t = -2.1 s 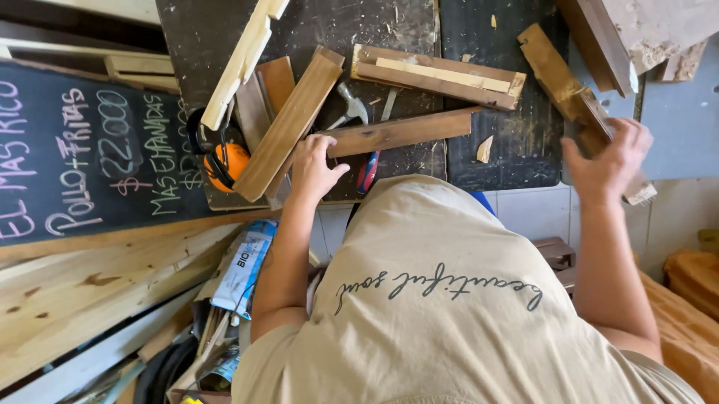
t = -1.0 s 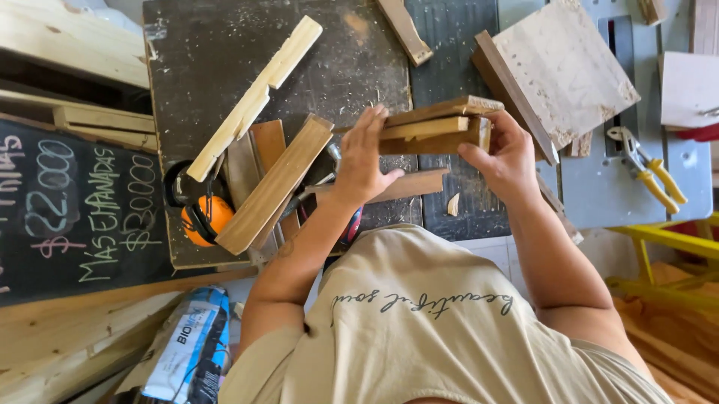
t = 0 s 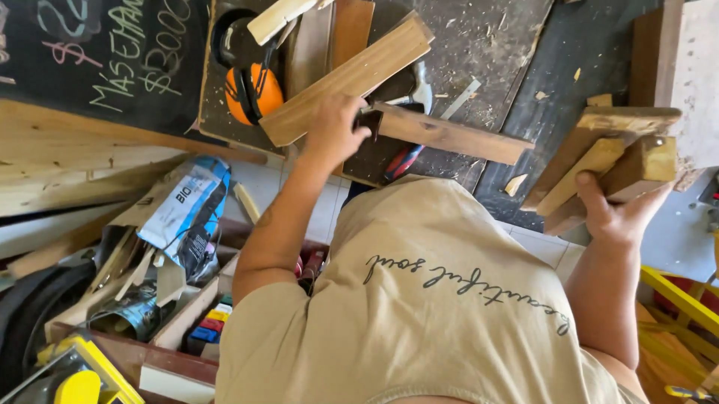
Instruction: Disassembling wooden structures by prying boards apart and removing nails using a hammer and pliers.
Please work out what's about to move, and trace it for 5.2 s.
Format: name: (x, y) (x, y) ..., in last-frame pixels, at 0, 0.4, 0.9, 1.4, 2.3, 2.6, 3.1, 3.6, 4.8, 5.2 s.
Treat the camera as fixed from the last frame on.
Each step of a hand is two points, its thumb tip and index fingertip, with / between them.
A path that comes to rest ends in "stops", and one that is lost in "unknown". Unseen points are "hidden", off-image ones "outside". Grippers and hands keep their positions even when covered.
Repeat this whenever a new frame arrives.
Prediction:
nailed wooden board assembly: (601, 166) (568, 168) (566, 174) (543, 167) (598, 169) (571, 165) (547, 154) (518, 165) (508, 158) (509, 162)
red-handled cutting pliers: hidden hidden hidden (388, 156) (433, 203) (464, 180) (500, 151) (487, 160) (472, 164) (477, 166)
left hand: (368, 128)/(365, 106) (401, 144)/(397, 128) (375, 145)/(368, 144) (392, 186)/(390, 180) (435, 192)/(429, 206) (454, 213)/(463, 212) (491, 185)/(473, 169) (466, 185)/(461, 182) (440, 205)/(460, 196) (446, 212)/(451, 204)
right hand: (589, 170)/(652, 133) (560, 169)/(585, 139) (552, 175)/(566, 163) (529, 178)/(550, 154) (577, 166)/(595, 163) (552, 170)/(576, 157) (531, 181)/(565, 159) (506, 195)/(538, 173) (503, 183)/(525, 158) (502, 186)/(525, 159)

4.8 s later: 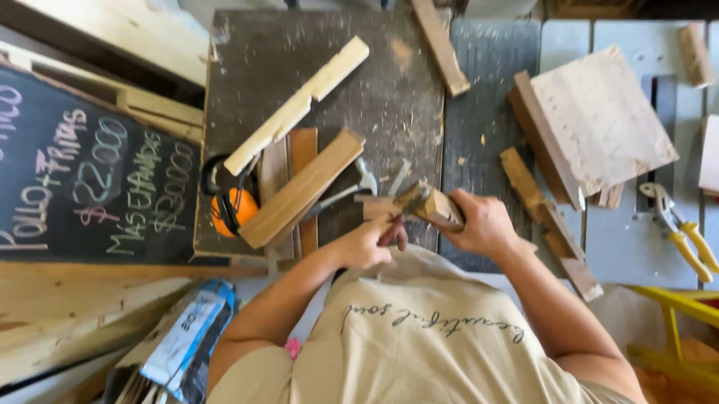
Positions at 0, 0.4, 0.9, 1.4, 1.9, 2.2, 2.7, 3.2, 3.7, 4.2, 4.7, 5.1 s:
nailed wooden board assembly: (433, 208) (433, 210) (510, 167) (490, 160) (467, 170) (477, 173) (478, 161) (487, 169) (488, 175) (505, 167) (495, 166) (500, 173)
red-handled cutting pliers: (402, 219) (405, 219) (361, 187) (401, 190) (405, 188) (397, 197) (402, 185) (401, 189) (396, 184) (369, 153) (371, 166) (371, 166)
brown plank with a knot: (380, 206) (380, 206) (380, 206) (380, 206) (380, 206) (380, 206) (380, 206) (380, 206) (380, 206) (380, 206) (423, 197) (420, 134)
left hand: (387, 258)/(401, 247) (392, 263)/(395, 255) (373, 205)/(380, 200) (411, 224)/(410, 215) (417, 224)/(417, 225) (410, 221)/(417, 218) (421, 223)/(416, 211) (419, 230)/(413, 216) (404, 214)/(403, 208) (366, 176)/(358, 163) (396, 230)/(399, 191) (380, 164)/(380, 135)
right hand: (437, 229)/(448, 205) (436, 231)/(446, 205) (508, 165)/(531, 144) (532, 127)/(506, 127) (496, 162)/(450, 150) (475, 163)/(470, 157) (443, 168)/(483, 160) (461, 163)/(482, 156) (480, 154)/(492, 152) (489, 154)/(515, 147) (461, 172)/(502, 148) (471, 183)/(501, 147)

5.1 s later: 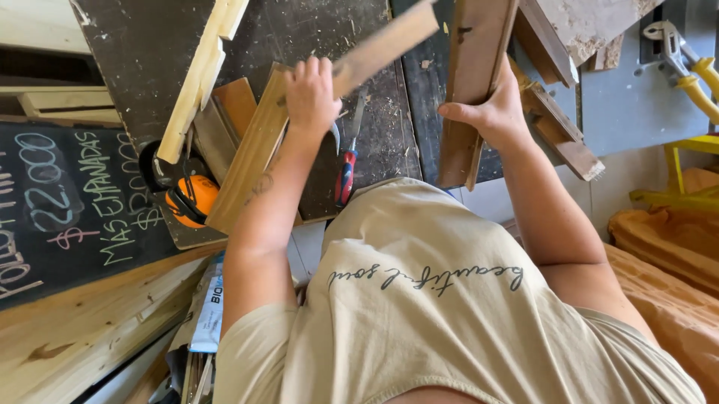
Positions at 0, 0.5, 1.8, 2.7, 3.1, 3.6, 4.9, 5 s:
nailed wooden board assembly: (474, 84) (418, 123) (406, 155) (414, 148) (416, 148) (423, 139) (430, 116) (429, 113)
claw hammer: (334, 137) (334, 137) (334, 137) (334, 137) (334, 137) (334, 137) (304, 147) (300, 150)
left hand: (339, 102)/(327, 66) (379, 129)/(365, 65) (346, 153)/(343, 158) (368, 174)/(369, 143) (359, 171)/(364, 139) (361, 151)/(371, 135) (290, 172)/(282, 159) (284, 171)/(276, 162)
right hand: (441, 108)/(469, 47) (431, 168)/(433, 112) (428, 176)/(419, 145) (462, 161)/(460, 117) (469, 160)/(468, 130) (474, 156)/(481, 134) (441, 150)/(449, 103) (438, 152)/(448, 101)

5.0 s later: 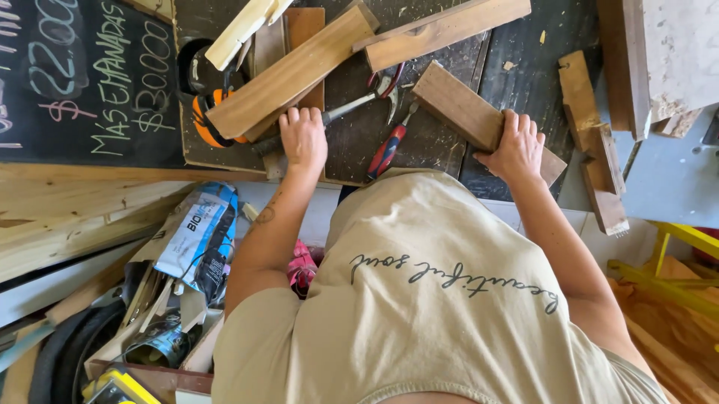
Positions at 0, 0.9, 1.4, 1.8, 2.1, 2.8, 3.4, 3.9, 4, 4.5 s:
nailed wooden board assembly: (483, 120) (504, 120) (501, 124) (501, 123) (501, 124) (514, 104) (570, 102) (548, 102) (541, 98) (508, 79)
claw hammer: (343, 110) (401, 125) (433, 107) (442, 129) (436, 118) (371, 120) (392, 124) (374, 138) stops
left hand: (319, 125)/(316, 113) (380, 163)/(368, 157) (414, 144)/(396, 141) (420, 157)/(405, 150) (416, 150)/(399, 145) (359, 148)/(343, 139) (397, 149)/(384, 127) (493, 182)/(484, 161) (493, 184)/(484, 163) (479, 172)/(471, 150)
right hand: (477, 161)/(506, 115) (488, 157)/(530, 116) (483, 153)/(527, 108) (483, 154)/(526, 112) (483, 153)/(526, 114) (496, 148)/(535, 118) (541, 129)/(560, 84) (513, 142)/(545, 76) (511, 143)/(540, 77) (485, 149)/(495, 94)

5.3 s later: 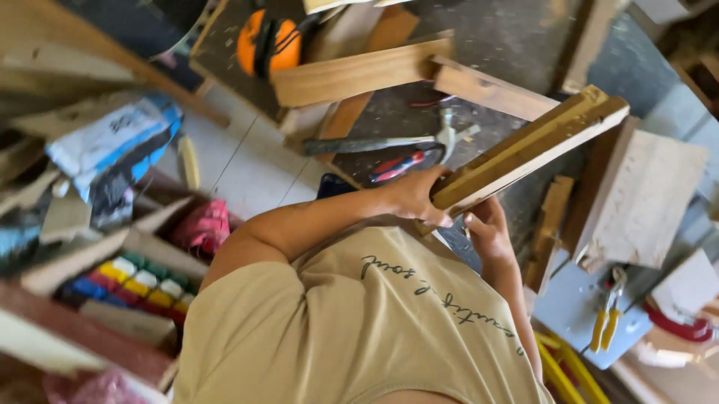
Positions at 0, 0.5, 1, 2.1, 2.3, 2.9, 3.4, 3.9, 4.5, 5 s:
nailed wooden board assembly: (522, 151) (396, 158) (309, 284) (351, 327) (354, 322) (349, 300) (333, 286) stops
brown plank with a knot: (494, 92) (494, 92) (494, 92) (494, 92) (494, 92) (494, 92) (494, 92) (487, 90) (502, 140) (348, 282)
left hand: (452, 228)/(454, 176) (391, 291)/(354, 254) (340, 358)/(320, 366) (360, 348)/(358, 364) (365, 342)/(359, 356) (346, 347)/(341, 352) (343, 323)/(336, 323) (339, 319)/(334, 315) (361, 316)/(354, 311) (326, 347)/(287, 331)
right hand: (462, 217)/(468, 184) (430, 217)/(420, 209) (374, 260)/(369, 253) (360, 280)/(360, 274) (365, 275)/(366, 269) (380, 278)/(380, 271) (405, 265)/(400, 253) (494, 127)/(517, 88) (527, 174)/(486, 139) (391, 286)/(361, 270)

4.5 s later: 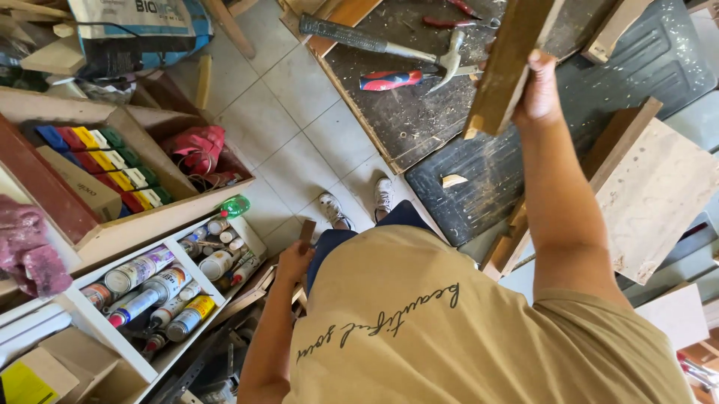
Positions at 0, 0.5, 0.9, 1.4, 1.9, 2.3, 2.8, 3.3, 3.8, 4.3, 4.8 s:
brown plank with a knot: (515, 58) (314, 198) (318, 233) (283, 279) (300, 204) (300, 204) hidden hidden hidden hidden hidden
light brown board: outside outside outside outside outside outside outside outside outside (512, 17) (520, 55)
dark brown board with pale tip: hidden hidden hidden hidden hidden hidden hidden hidden (509, 29) (535, 96) (555, 76)
left hand: (313, 248)/(308, 245) (259, 239)/(225, 212) (281, 269)/(277, 271) (283, 284)/(277, 284) (274, 271)/(271, 273) (272, 192)/(268, 190) (347, 30)/outside outside (496, 5)/(489, 42) (507, 21)/(502, 59) (512, 77)/(502, 74)
right hand: (531, 54)/(498, 36) (351, 204)/(324, 176) (316, 232)/(297, 222) (341, 233)/(337, 223) (332, 232)/(335, 219) (373, 212)/(374, 196) (408, 165)/(410, 147) (397, 123)/(406, 111) (505, 13)/(509, 14) (547, 93)/(548, 84) (522, 95)/(518, 89)

